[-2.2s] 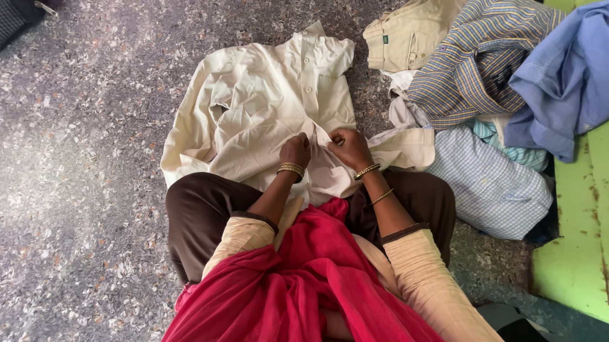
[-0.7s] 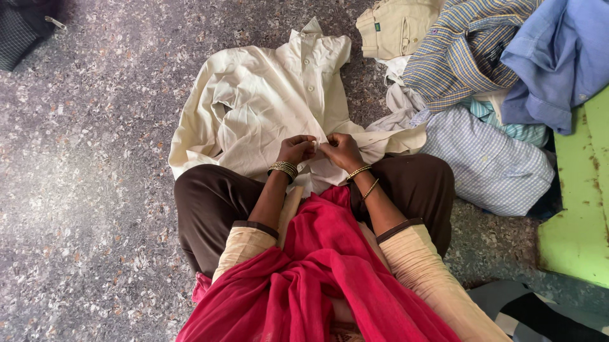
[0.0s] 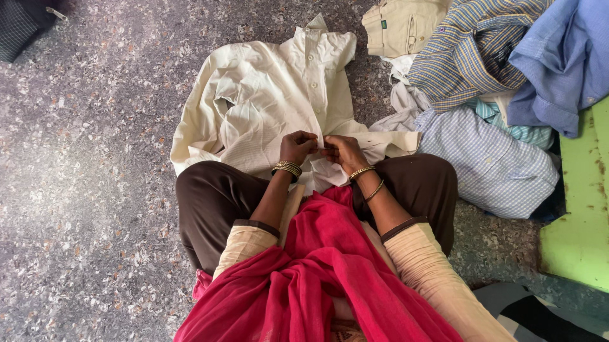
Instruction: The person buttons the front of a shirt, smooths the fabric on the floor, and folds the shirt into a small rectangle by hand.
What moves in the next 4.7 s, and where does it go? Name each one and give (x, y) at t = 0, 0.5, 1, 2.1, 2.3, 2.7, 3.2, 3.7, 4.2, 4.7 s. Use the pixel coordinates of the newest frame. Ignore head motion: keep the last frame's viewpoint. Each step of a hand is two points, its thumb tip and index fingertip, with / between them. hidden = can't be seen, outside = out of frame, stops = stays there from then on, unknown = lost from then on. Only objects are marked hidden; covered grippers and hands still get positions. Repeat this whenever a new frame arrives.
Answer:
left hand: (314, 141)/(315, 138) (313, 143)/(309, 135) (309, 142)/(305, 135) (296, 132)/(293, 126) (300, 157)/(300, 153) (304, 163)/(303, 161) (309, 149)/(310, 146) stops
right hand: (327, 139)/(323, 141) (320, 147)/(321, 144) (317, 145)/(317, 141) (330, 143)/(331, 137) (326, 145)/(329, 140) (330, 159)/(335, 153) (318, 151)/(321, 151) (320, 144)/(324, 145) (315, 148)/(318, 147) (318, 150)/(319, 146)

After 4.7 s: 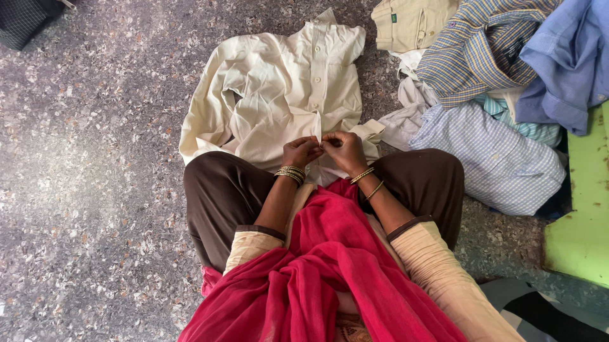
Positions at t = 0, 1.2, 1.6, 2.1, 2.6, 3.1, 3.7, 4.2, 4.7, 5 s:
left hand: (314, 141)/(316, 140) (311, 138)/(306, 131) (306, 164)/(307, 164) (313, 156)/(314, 158) (313, 143)/(314, 141) (287, 129)/(288, 125) (310, 142)/(312, 139) (314, 145)/(315, 143) (316, 151)/(317, 145) (313, 146)/(312, 139)
right hand: (323, 144)/(324, 140) (329, 149)/(330, 139) (337, 137)/(342, 135) (346, 145)/(349, 141) (345, 154)/(348, 152) (358, 161)/(360, 154) (335, 149)/(340, 145) (323, 148)/(327, 145) stops

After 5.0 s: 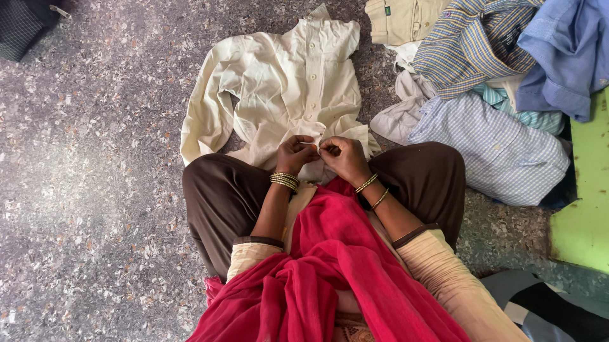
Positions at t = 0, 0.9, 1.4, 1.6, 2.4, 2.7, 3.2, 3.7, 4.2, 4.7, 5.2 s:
cream button-up shirt: (290, 104) (293, 104) (293, 105) (296, 106) (300, 108) (298, 110) (304, 105) (304, 110) (301, 113) (300, 133) (300, 133)
left hand: (312, 147)/(311, 139) (302, 136)/(298, 129) (326, 153)/(299, 124) (316, 163)/(300, 122) (276, 123)/(263, 99) (267, 133)/(268, 121) (267, 116)/(281, 120) (325, 172)/(327, 150) (314, 140)/(314, 141) (295, 102)/(294, 68) (286, 93)/(294, 86)
right hand: (321, 151)/(322, 148) (333, 145)/(336, 129) (360, 124)/(358, 118) (358, 134)/(348, 130) (341, 147)/(344, 124) (390, 107)/(386, 100) (448, 97)/(419, 101) (350, 112)/(374, 90) (326, 144)/(322, 134) (302, 177)/(305, 175) (333, 117)/(349, 95)

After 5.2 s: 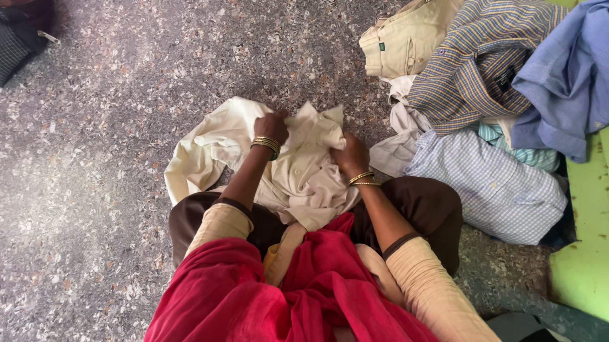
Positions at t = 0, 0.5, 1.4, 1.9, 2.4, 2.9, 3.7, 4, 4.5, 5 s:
cream button-up shirt: (295, 163) (286, 167) (288, 170) (279, 142) (279, 122) (279, 128) (280, 126) (274, 134) (279, 125) (274, 115)
left hand: (280, 123)/(288, 116) (242, 154)/(235, 143) (267, 147)/(258, 136) (210, 71)/(207, 80) (238, 99)/(206, 83) (245, 142)/(235, 128) (218, 156)/(209, 155) (194, 149)/(181, 147) (262, 150)/(245, 130) (274, 125)/(238, 100)
right hand: (328, 148)/(344, 127) (340, 140)/(345, 142) (338, 126)/(332, 118) (332, 53)/(343, 68) (329, 102)/(346, 82) (299, 157)/(298, 142) (391, 94)/(401, 94) (465, 90)/(499, 83) (305, 137)/(313, 113) (294, 111)/(306, 80)

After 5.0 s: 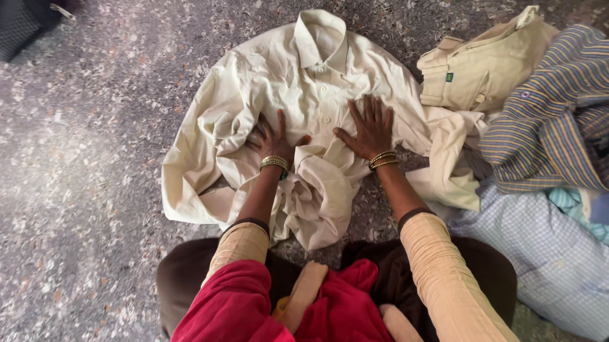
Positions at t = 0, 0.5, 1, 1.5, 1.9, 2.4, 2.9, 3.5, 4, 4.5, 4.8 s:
cream button-up shirt: (312, 131) (301, 82) (294, 77) (300, 92) (314, 114) (321, 120) (317, 115) (327, 117) (320, 124) (333, 135) (339, 157)
left hand: (311, 141)/(278, 109) (299, 90)/(255, 54) (278, 115)/(250, 87) (256, 152)/(247, 134) (245, 197)/(242, 191) (278, 187)/(267, 163) (277, 176)/(274, 168) (291, 186)/(292, 178) (280, 183)/(250, 155) (249, 181)/(250, 181) (306, 220)/(303, 214)
right hand: (335, 131)/(352, 100) (326, 77)/(346, 36) (309, 116)/(319, 88) (378, 148)/(385, 135) (396, 190)/(405, 175) (381, 166)/(393, 153) (327, 215)/(327, 213) (330, 177)/(332, 167) (366, 198)/(395, 165) (446, 176)/(447, 166) (430, 190)/(438, 180)

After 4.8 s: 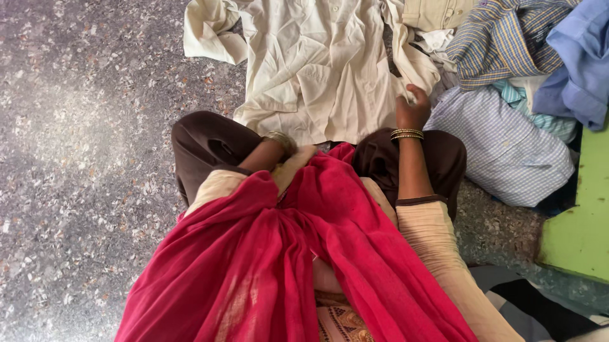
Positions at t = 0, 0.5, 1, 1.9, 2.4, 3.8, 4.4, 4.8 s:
cream button-up shirt: (319, 62) (308, 63) (313, 45) (302, 42) (299, 44) (239, 57) (262, 60) (267, 61)
left hand: (289, 123)/(287, 119) (341, 162)/(339, 159) (297, 111)/(294, 110) (289, 110)/(286, 112) (239, 37)/(222, 47) (306, 96)/(300, 98) (307, 147)/(306, 146) (287, 128)/(275, 118)
right hand: (402, 95)/(410, 86) (318, 147)/(326, 148) (317, 103)/(322, 100) (305, 125)/(296, 105) (286, 109)/(285, 98) (330, 97)/(333, 97) (380, 84)/(386, 78) (357, 107)/(369, 87)

